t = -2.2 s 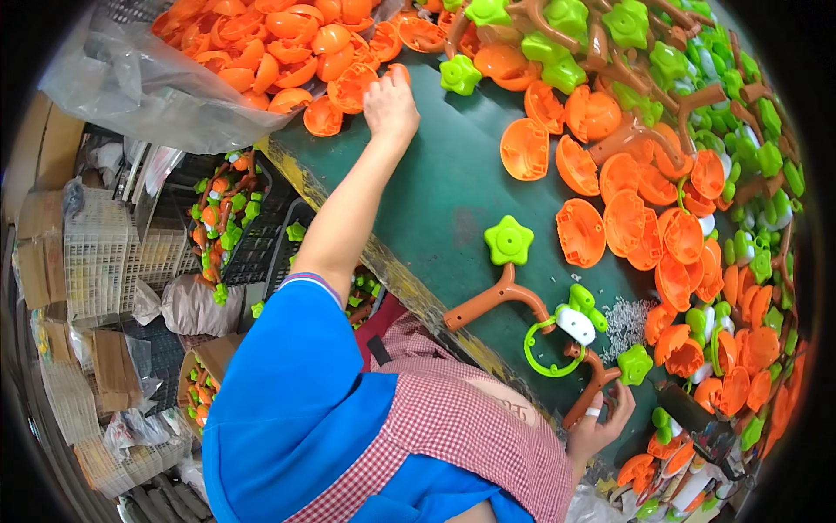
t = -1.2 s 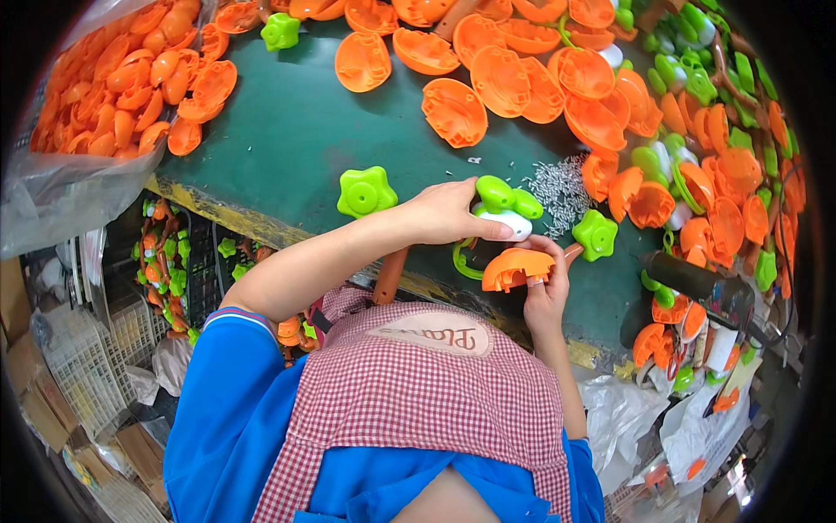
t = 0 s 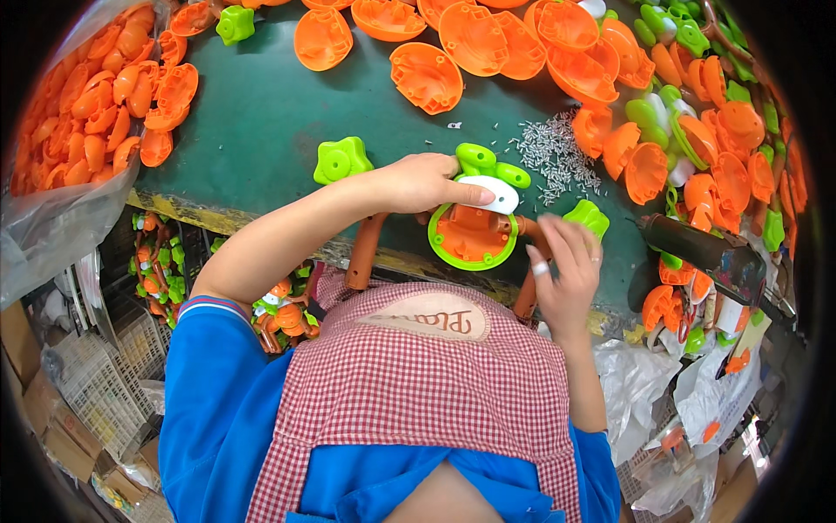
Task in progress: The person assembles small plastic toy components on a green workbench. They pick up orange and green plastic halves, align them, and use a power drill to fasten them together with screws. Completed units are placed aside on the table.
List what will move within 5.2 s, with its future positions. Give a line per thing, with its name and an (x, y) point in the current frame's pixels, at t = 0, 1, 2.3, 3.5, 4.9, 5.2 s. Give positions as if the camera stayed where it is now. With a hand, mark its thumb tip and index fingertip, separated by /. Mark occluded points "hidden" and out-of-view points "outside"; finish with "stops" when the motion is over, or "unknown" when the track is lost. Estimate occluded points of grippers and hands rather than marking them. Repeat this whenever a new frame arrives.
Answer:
brown branch with green star: (371, 229) (379, 189) (387, 227) (391, 238) (387, 189) (387, 189)
brown branch with green star: (538, 235) (560, 245) (553, 254) (570, 244) (553, 253) (553, 253)
orange half shell with smile groove: (581, 76) (581, 76) (581, 76) (482, 237) (489, 242) (489, 242)
left hand: (495, 197)/(453, 203) (493, 206)/(461, 170) (489, 194)/(485, 178) (497, 194)/(479, 176) (534, 204)/(542, 184) (546, 209)/(547, 194)
right hand: (539, 245)/(545, 217) (480, 256)/(510, 221) (495, 270)/(491, 260) (483, 271)/(500, 214) (704, 301)/(721, 194) (704, 318)/(726, 194)

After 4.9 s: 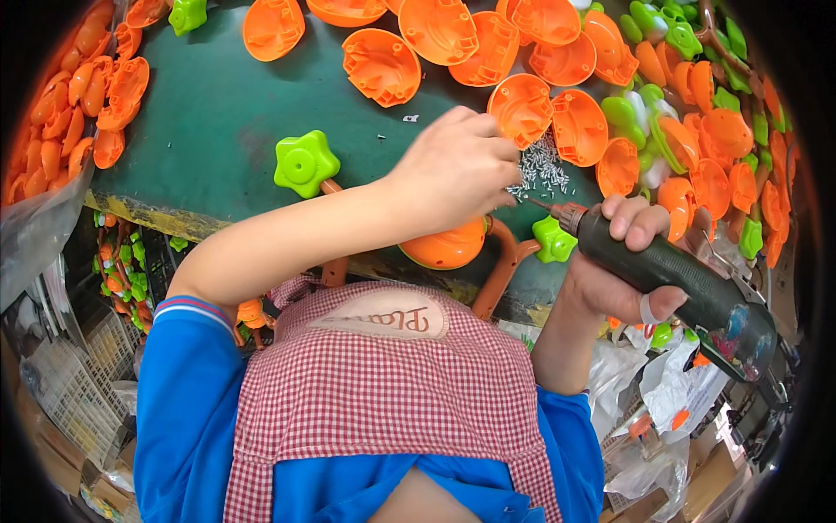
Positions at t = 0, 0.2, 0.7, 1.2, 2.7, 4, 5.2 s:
green ring with white frog eyes: hidden hidden (455, 188) (457, 187) (475, 189) hidden (465, 191)
brown branch with green star: (333, 191) (333, 191) (328, 190) (341, 192) (347, 209) (339, 193) (346, 200)
brown branch with green star: (511, 254) (511, 254) (507, 255) (495, 279) (507, 264) (516, 255) (503, 250)
orange half shell with smile groove: (443, 242) (443, 242) (448, 231) (450, 235) (464, 240) (449, 243) (462, 236)
black electric screwdriver: (669, 278) (670, 281) (645, 275) (598, 221) (649, 334) (675, 272) (557, 403)
left hand: (492, 202)/(501, 181) (506, 207)/(507, 191) (449, 235)/(429, 131) (460, 246)/(421, 145) (463, 265)/(488, 216) (509, 206)/(510, 190) (437, 259)/(475, 217)
right hand: (674, 319)/(702, 205) (673, 339)/(709, 209) (645, 344)/(675, 162) (503, 243)/(542, 121) (618, 401)/(665, 229) (672, 328)/(701, 197) (473, 422)/(563, 277)

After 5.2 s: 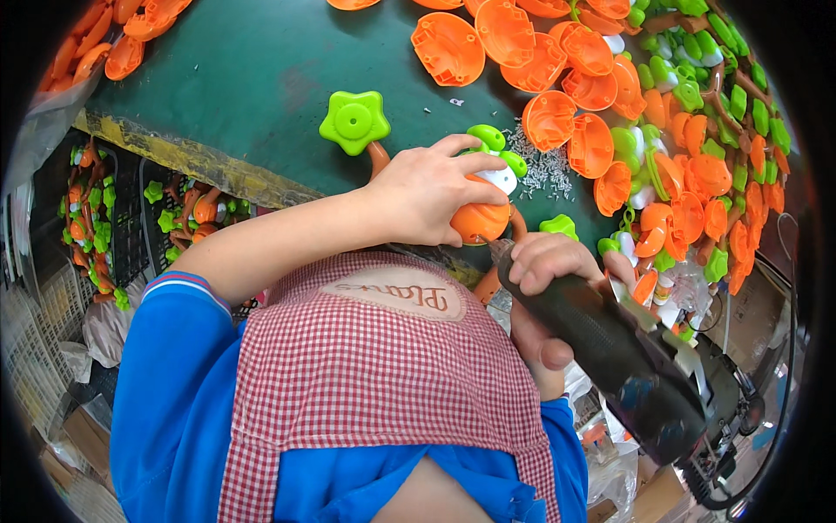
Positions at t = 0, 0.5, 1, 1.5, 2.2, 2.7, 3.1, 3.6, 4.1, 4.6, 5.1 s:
brown branch with green star: (379, 161) (385, 170) (385, 171) (380, 158) (377, 155) (365, 220) (365, 220) (365, 220) (373, 145) (367, 142) (370, 152)
brown branch with green star: (515, 235) (518, 240) (519, 242) (517, 233) (487, 282) (521, 237) (521, 237) (521, 237) (519, 244) (496, 283) (519, 255)
black electric screwdriver: (604, 344) (628, 331) (626, 335) (616, 331) (594, 299) (619, 162) (652, 247) (655, 258) (651, 265) (603, 236) (666, 236)
left hand: (452, 235)/(497, 201) (472, 244)/(475, 233) (464, 242)/(465, 233) (452, 234)/(492, 200) (456, 237)/(490, 201) (470, 172)/(476, 150) (477, 164)/(482, 153) (480, 174)/(481, 162) (466, 228)/(469, 147) (465, 242)/(456, 170) (482, 225)/(473, 161)
right hand: (527, 370)/(613, 237) (613, 403)/(671, 262) (609, 408)/(666, 259) (565, 376)/(625, 231) (531, 327)/(538, 192) (591, 130)/(607, 79) (669, 285)/(687, 142) (661, 320)/(691, 154) (650, 330)/(664, 147) (528, 250)/(540, 128) (653, 303)/(634, 158)

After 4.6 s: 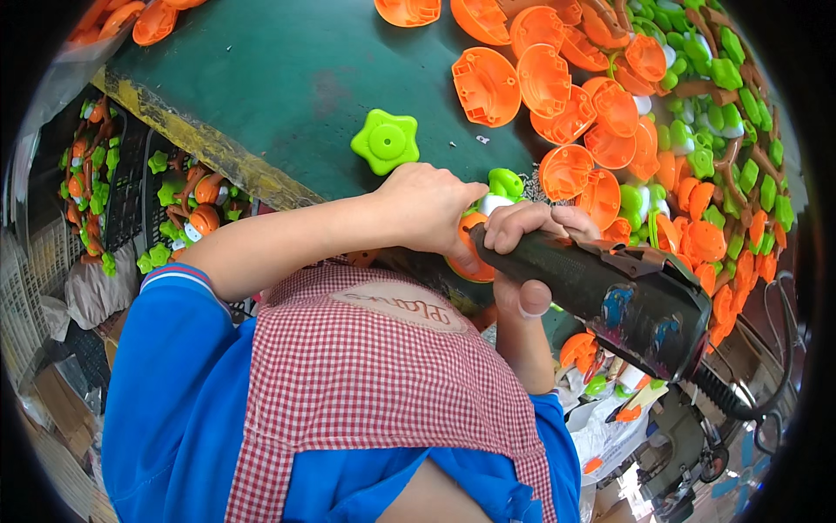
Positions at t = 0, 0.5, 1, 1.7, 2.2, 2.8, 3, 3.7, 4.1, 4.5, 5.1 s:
green ring with white frog eyes: (496, 204) (506, 221) (147, 235) hidden hidden hidden hidden hidden hidden hidden hidden
brown branch with green star: (389, 165) (393, 179) (100, 251) hidden hidden hidden hidden hidden hidden hidden hidden
brown branch with green star: (487, 316) (513, 295) (188, 281) hidden hidden hidden hidden hidden hidden hidden hidden
orange half shell with smile groove: (470, 251) (480, 255) (144, 267) hidden hidden hidden hidden hidden hidden hidden hidden
black electric screwdriver: (594, 285) (653, 297) (646, 327) (614, 342) (650, 318) stops
green ring with white frog eyes: hidden hidden hidden hidden (637, 59) (493, 161) (448, 179) (453, 178) (453, 181) (460, 188) (487, 200)
brown branch with green star: hidden hidden hidden (725, 167) (725, 167) (720, 160) (721, 166) (669, 237) (531, 272) (508, 259) (519, 261)
left hand: (465, 275)/(467, 202) (485, 263)/(486, 198) (132, 233)/(125, 226) (614, 11)/(621, 8) (633, 41)/(639, 37) (442, 192)/(483, 184) (404, 224)/(432, 201) (404, 242)/(418, 234) (414, 254)/(426, 246) (412, 257)/(420, 251) outside
right hand: (531, 309)/(562, 193) (631, 365)/(640, 233) (645, 356)/(659, 297) (625, 340)/(643, 361) (633, 248)/(642, 244) (733, 196)/(750, 227) (744, 206)/(740, 197) (660, 250)/(641, 227) (527, 283)/(507, 282) (499, 268)/(488, 271) (457, 263)/(458, 252)

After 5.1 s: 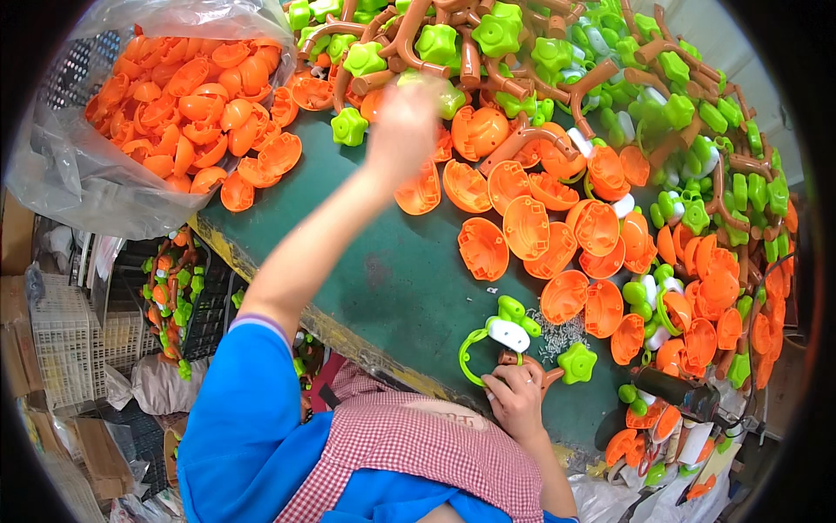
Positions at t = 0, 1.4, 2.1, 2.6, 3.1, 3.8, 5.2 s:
green ring with white frog eyes: (508, 333) (507, 340) (511, 341) (513, 340) (506, 337) (513, 388) (513, 388)
notched orange half shell: hidden hidden (253, 173) (253, 165) (404, 228) (507, 368) (546, 337)
notched orange half shell: hidden hidden (275, 154) (285, 155) (338, 168) stops
left hand: (424, 124)/(443, 101) (445, 324)/(451, 306) (398, 201)/(388, 150) (290, 180)/(284, 144) (390, 231)/(398, 233) (501, 385)/(509, 363) (556, 349)/(551, 290)
right hand: (489, 390)/(487, 380) (482, 396)/(488, 392) (491, 394)/(489, 384) (490, 396)/(490, 386) (486, 396)/(492, 375) (539, 314)/(531, 331) (590, 295)/(572, 282)

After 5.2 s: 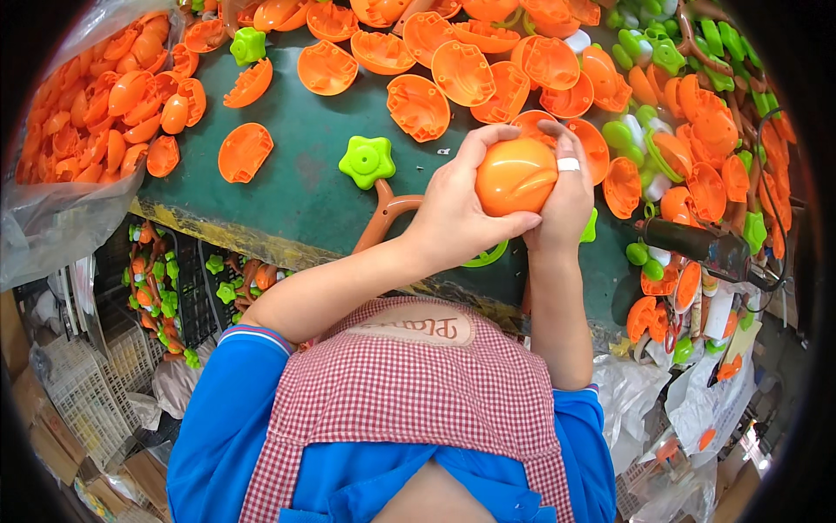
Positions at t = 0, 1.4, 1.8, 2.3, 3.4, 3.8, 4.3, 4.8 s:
green ring with white frog eyes: (486, 254) (486, 254) (486, 254) (486, 254) (479, 191) (481, 198) (473, 182) (475, 189)
brown branch with green star: hidden (560, 248) (560, 248) hidden (542, 249) (535, 263) (518, 297) (511, 314)
brown branch with green star: (388, 207) (388, 207) (388, 207) (388, 207) (388, 228) (385, 234) stops
notched orange half shell: (516, 177) (475, 200) (488, 195) (532, 251) (470, 239) (469, 241) (455, 239) hidden
orange half shell with smile groove: (533, 127) (533, 127) (533, 127) (533, 127) (533, 127) (531, 142) (491, 216) (466, 237)
left hand: (538, 198)/(513, 131) (472, 206)/(484, 147) (483, 221)/(493, 153) (483, 260)/(495, 221) (493, 193)/(475, 197) (492, 212)/(468, 208) (482, 194)/(470, 200) (493, 199)/(472, 202)
right hand: (565, 135)/(540, 124) (452, 251)/(409, 215) (478, 228)/(435, 179) (553, 245)/(555, 225) (504, 259)/(485, 225) (559, 171)/(543, 148) (499, 242)/(519, 195) (476, 275)/(484, 217)

